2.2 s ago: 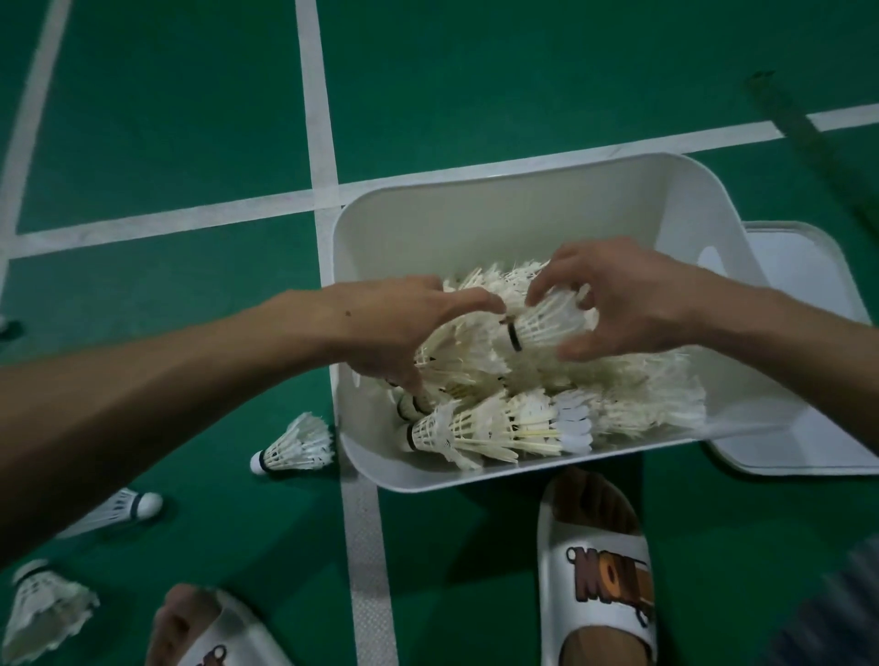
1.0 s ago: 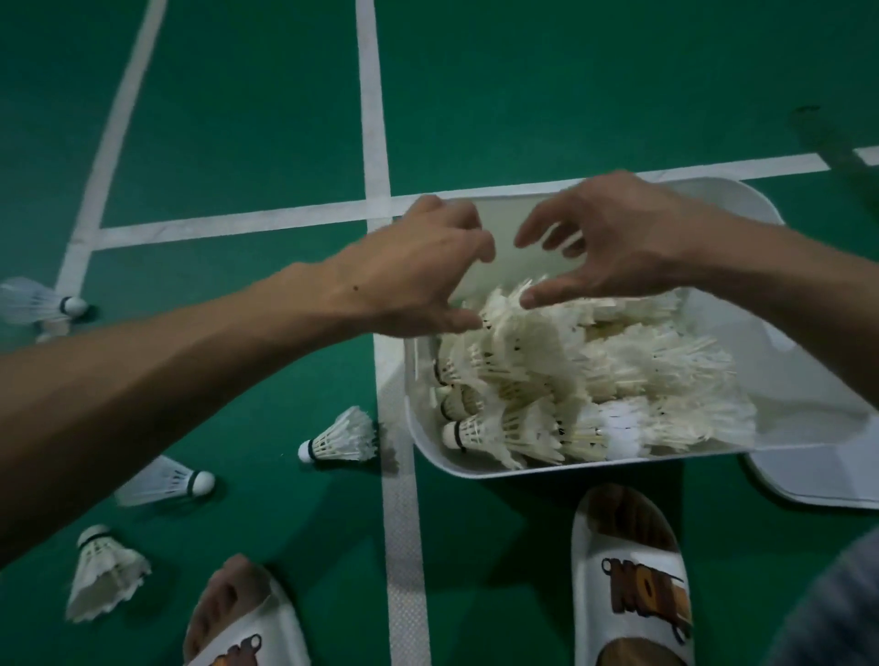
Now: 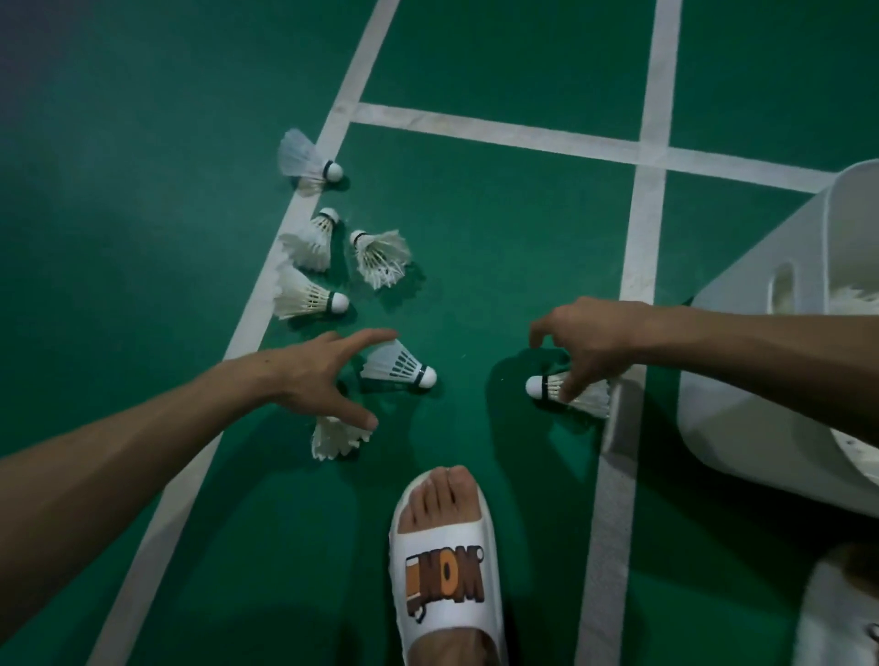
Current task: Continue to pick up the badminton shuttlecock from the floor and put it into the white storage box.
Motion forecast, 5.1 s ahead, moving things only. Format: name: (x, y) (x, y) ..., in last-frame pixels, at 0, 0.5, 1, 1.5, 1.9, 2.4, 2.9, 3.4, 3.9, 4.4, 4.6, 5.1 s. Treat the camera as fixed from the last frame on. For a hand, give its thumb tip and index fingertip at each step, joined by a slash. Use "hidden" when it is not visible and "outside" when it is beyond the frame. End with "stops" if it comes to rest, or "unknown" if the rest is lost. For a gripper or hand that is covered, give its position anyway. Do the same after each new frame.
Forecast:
white feather shuttlecock with black band: (569, 391) (566, 398) (771, 187) outside outside outside outside hidden hidden hidden hidden hidden
translucent plastic shuttlecock: (397, 365) (420, 365) (636, 190) outside outside outside outside outside outside outside outside outside
worn cream feather shuttlecock: (338, 433) (399, 401) (619, 255) outside outside outside outside outside outside outside outside outside
left hand: (378, 430)/(403, 331) (424, 389)/(434, 348) (635, 217)/(667, 122) outside outside outside outside outside outside outside outside outside
right hand: (554, 397)/(527, 338) (583, 423)/(548, 387) (758, 228)/(757, 164) outside outside outside outside outside outside outside outside outside

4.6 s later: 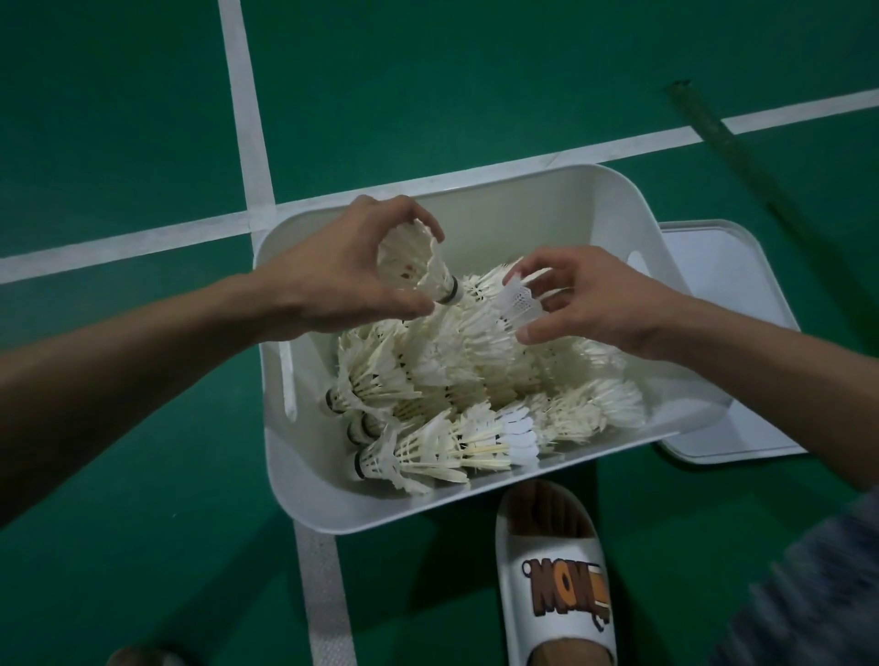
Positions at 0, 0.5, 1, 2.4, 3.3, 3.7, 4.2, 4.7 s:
translucent plastic shuttlecock: (503, 316) (496, 333) (496, 333) hidden hidden hidden hidden hidden
worn cream feather shuttlecock: (419, 264) (440, 248) (532, 237) (522, 335) hidden hidden hidden hidden
ragged feather shuttlecock: (19, 455) (19, 455) (19, 455) (19, 455) (19, 455) (19, 455) (19, 455) (39, 425)
left hand: (440, 300)/(445, 228) (459, 276)/(445, 195) (563, 289)/(524, 179) (421, 412)/(503, 329) (319, 265)/(313, 199) (21, 346)/outside outside outside
right hand: (516, 345)/(504, 291) (516, 364)/(487, 280) (523, 291)/(519, 173) (539, 360)/(519, 298) (314, 249)/(322, 198) (93, 280)/(86, 225) outside outside

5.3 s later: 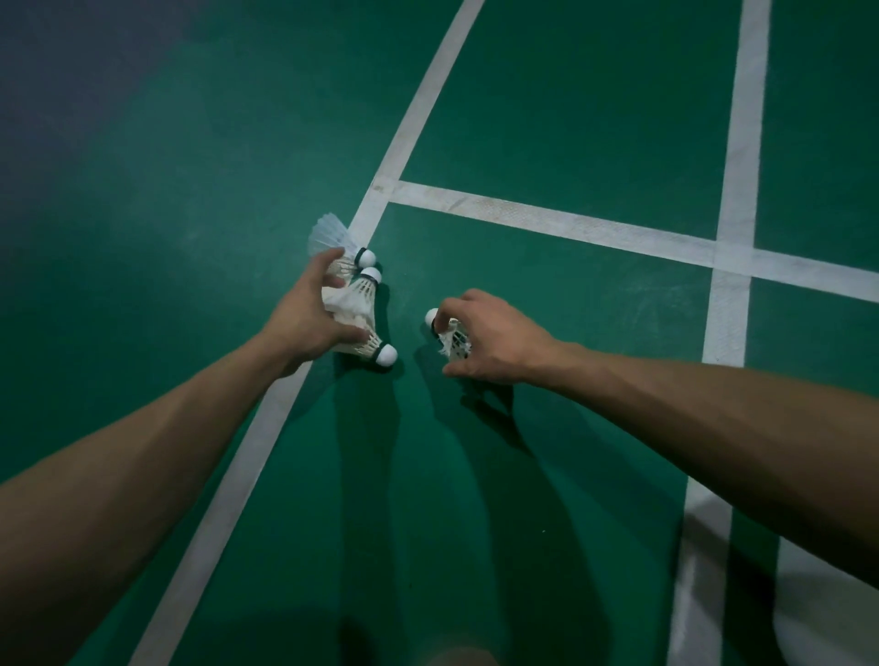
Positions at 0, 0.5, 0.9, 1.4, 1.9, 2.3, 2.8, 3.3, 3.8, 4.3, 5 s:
ragged feather shuttlecock: (450, 335) (450, 334) (452, 335) (451, 339) (468, 332) (478, 330) (519, 301) outside outside outside outside
bright white shuttlecock with dark band: (354, 295) (355, 279) (366, 260) (393, 256) (411, 264) (415, 256) (452, 265) (735, 217) outside outside outside
feather shuttlecock with green band: (363, 343) (349, 327) (341, 305) (352, 304) (369, 320) (382, 311) (415, 324) (643, 318) outside outside outside
bluish translucent plastic shuttlecock: (339, 242) (339, 242) (370, 206) (399, 194) (389, 216) (402, 205) (431, 214) (697, 139) outside outside outside
left hand: (370, 336)/(346, 249) (362, 307)/(351, 232) (362, 292)/(376, 210) (376, 290)/(415, 227) (392, 305)/(428, 235) (409, 297)/(421, 236) (439, 310)/(467, 246) (710, 299)/(758, 183) outside outside outside
right hand: (439, 371)/(434, 329) (438, 370)/(436, 327) (443, 372)/(438, 325) (442, 375)/(438, 326) (458, 365)/(454, 320) (467, 363)/(464, 319) (502, 339)/(505, 292) (858, 294)/outside outside outside outside

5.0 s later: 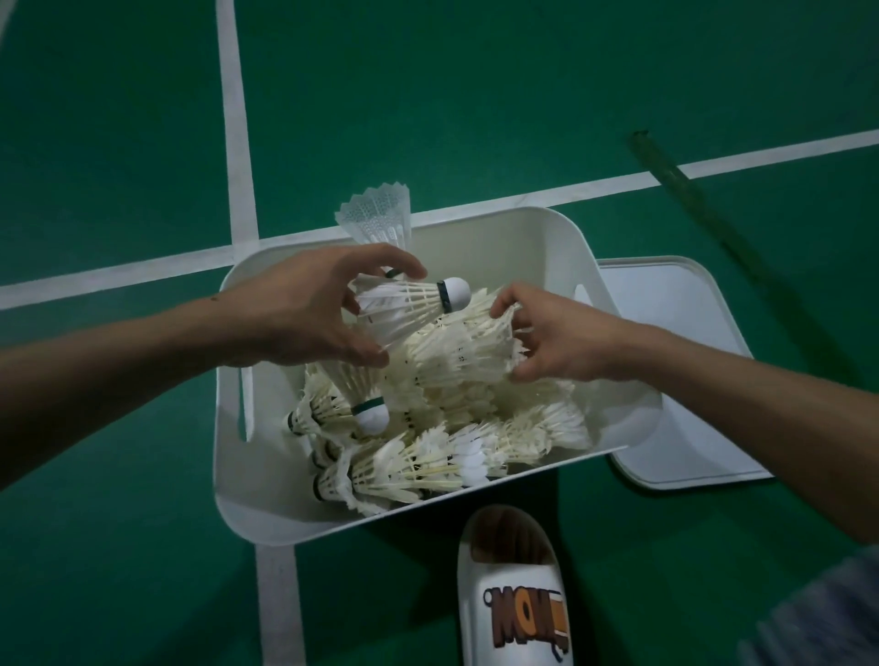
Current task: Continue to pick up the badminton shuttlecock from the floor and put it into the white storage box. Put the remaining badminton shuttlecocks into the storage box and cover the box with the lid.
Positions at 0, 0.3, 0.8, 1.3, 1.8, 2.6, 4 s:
bright white shuttlecock with dark band: (409, 306) (425, 312) (460, 301) (520, 273) (528, 265) (510, 317) hidden
feather shuttlecock with green band: (357, 393) (364, 398) (398, 382) (383, 371) (383, 370) (375, 370) (296, 429)
bluish translucent plastic shuttlecock: (379, 225) (395, 233) (429, 218) (409, 218) (410, 223) (398, 224) (428, 335)
left hand: (394, 367)/(430, 269) (403, 375)/(443, 280) (435, 359)/(481, 264) (420, 353)/(459, 263) (419, 352)/(460, 266) (409, 354)/(449, 264) (333, 429)/(415, 395)
right hand: (506, 382)/(487, 320) (513, 378)/(483, 274) (471, 327)/(481, 277) (516, 300)/(514, 221) (513, 280)/(526, 273) (515, 314)/(520, 307) (429, 359)/(385, 305)

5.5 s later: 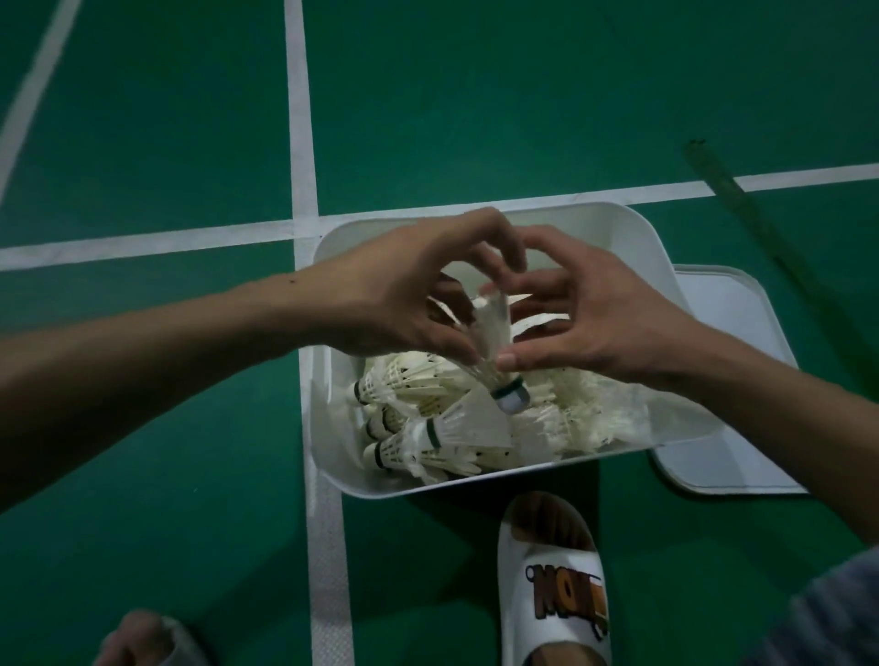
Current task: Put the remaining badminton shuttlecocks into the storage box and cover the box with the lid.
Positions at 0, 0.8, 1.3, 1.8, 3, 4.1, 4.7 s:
feather shuttlecock with green band: (497, 357) (514, 391) (490, 399) hidden hidden hidden hidden
white plastic box lid: (728, 378) (728, 378) (728, 378) (728, 378) (694, 385) (766, 215) (579, 229)
left hand: (488, 365)/(524, 271) (470, 434)/(468, 381) (474, 443)/(472, 383) (581, 351)/(578, 293) (712, 309)/(712, 252) (634, 139)/(621, 122) (448, 209)/(432, 200)
right hand: (500, 373)/(481, 250) (514, 417)/(505, 356) (493, 445)/(479, 368) (614, 328)/(609, 290) (754, 444)/(836, 436) outside (751, 271)/(781, 199)

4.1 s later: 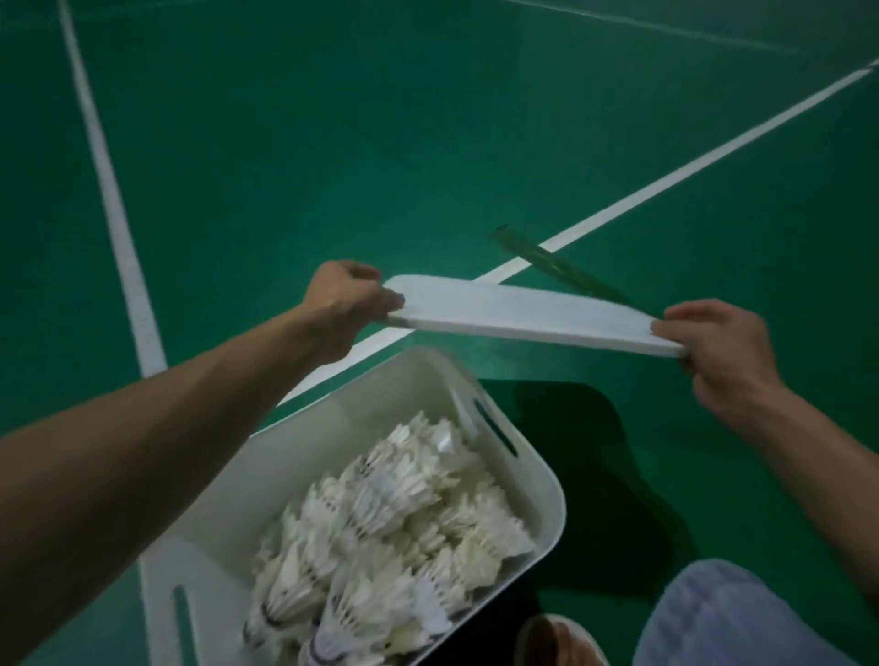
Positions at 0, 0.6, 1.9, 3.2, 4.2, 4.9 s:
white plastic box lid: (529, 316) (380, 399) (257, 469) (206, 429) (219, 427) (225, 427)
left hand: (398, 307)/(388, 292) (254, 439)/(243, 428) (115, 543)/(61, 483) (54, 504)/(21, 462) (124, 412)/(80, 378) (141, 398)/(95, 368)
right hand: (645, 326)/(658, 318) (527, 377)/(521, 314) (364, 406)/(387, 346) (313, 369)/(322, 326) (253, 337)/(272, 293) (250, 337)/(269, 289)

